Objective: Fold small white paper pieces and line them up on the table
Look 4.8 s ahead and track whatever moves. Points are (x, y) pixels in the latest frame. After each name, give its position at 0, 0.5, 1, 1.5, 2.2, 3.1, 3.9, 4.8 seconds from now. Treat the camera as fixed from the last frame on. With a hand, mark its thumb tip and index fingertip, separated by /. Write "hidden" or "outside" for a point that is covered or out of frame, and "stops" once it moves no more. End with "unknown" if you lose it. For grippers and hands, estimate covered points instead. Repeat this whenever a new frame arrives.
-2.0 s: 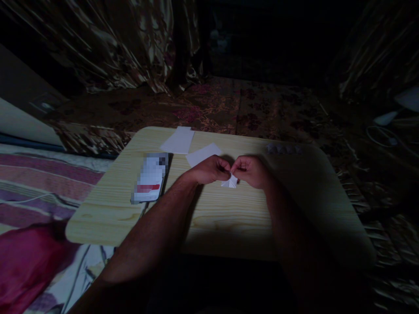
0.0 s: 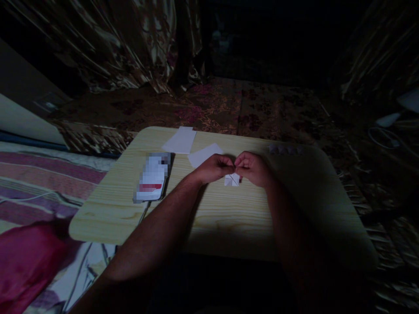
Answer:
small folded white paper: (232, 179) (233, 166) (237, 164) (238, 161) stops
left hand: (237, 171)/(233, 173) (234, 159)/(231, 161) stops
right hand: (235, 171)/(237, 165) (236, 166)/(237, 156) (238, 163)/(238, 156) stops

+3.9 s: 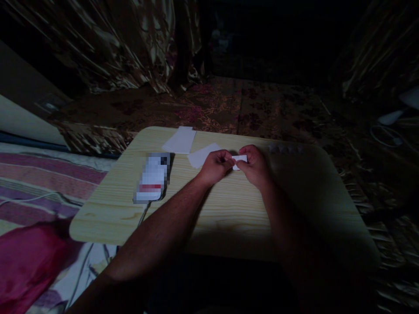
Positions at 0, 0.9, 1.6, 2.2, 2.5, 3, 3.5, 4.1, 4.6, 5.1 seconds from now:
left hand: (238, 162)/(233, 163) (237, 160)/(233, 162) (235, 159)/(233, 162) (233, 157)/(232, 159) (232, 155)/(231, 159) (232, 155)/(232, 160) (231, 154)/(231, 159) (233, 155)/(231, 160) (236, 159)/(233, 159) (234, 161)/(231, 161)

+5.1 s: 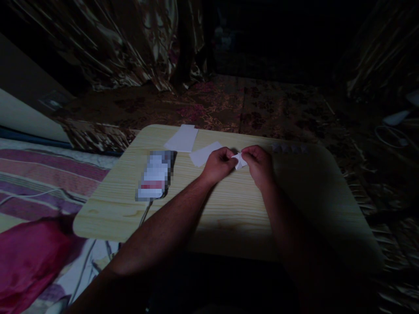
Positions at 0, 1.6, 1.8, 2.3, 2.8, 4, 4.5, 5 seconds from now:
small folded white paper: (240, 160) (233, 151) stops
right hand: (243, 154)/(243, 153) (241, 157)/(240, 151) (239, 157)/(240, 154) (240, 157)/(240, 156) (240, 159)/(236, 160) (242, 155)/(242, 157) (239, 156)/(239, 159) (239, 157)/(238, 159)

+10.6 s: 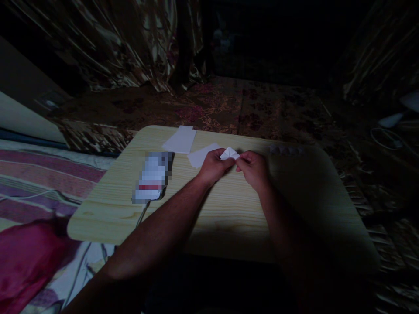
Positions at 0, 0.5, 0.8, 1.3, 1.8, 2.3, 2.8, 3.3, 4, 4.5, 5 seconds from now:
left hand: (236, 161)/(234, 160) (236, 160)/(233, 158) (235, 159)/(233, 158) (237, 160)/(233, 159) (232, 155)/(231, 157) (234, 157)/(232, 158) (236, 158)/(231, 160) (236, 158)/(231, 160) (235, 158)/(232, 158) (233, 157)/(229, 151) (233, 157)/(230, 154)
right hand: (237, 160)/(237, 160) (236, 160)/(237, 160) (237, 160)/(237, 160) (237, 162)/(237, 161) (238, 161)/(238, 162) (239, 161)/(238, 161) (238, 161)/(237, 161) (236, 161)/(237, 162) (236, 159)/(238, 162) (240, 154)/(243, 152) (232, 161)/(234, 155)

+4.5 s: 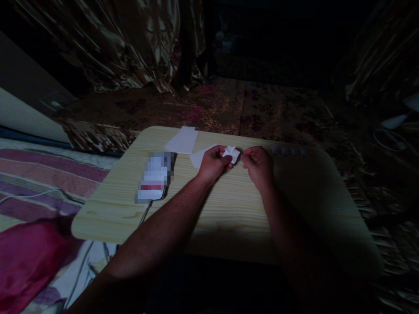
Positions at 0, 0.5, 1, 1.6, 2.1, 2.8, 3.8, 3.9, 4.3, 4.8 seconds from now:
small folded white paper: (232, 154) (231, 154) (230, 157) (229, 164) (230, 174) (233, 182) (232, 183) (232, 184) (233, 183) (234, 180)
left hand: (235, 158)/(231, 152) (235, 158)/(232, 155) (236, 156)/(235, 158) (234, 162)/(234, 162) (234, 171)/(234, 169) (235, 180)/(238, 176) (233, 182)/(237, 180) (233, 183)/(238, 180) (235, 184)/(238, 180) (235, 179)/(236, 177)
right hand: (242, 155)/(245, 153) (234, 162)/(236, 156) (238, 159)/(235, 157) (237, 163)/(234, 162) (236, 170)/(236, 169) (239, 176)/(239, 174) (237, 177)/(238, 175) (237, 178)/(237, 175) (236, 177)/(237, 176) (236, 171)/(236, 171)

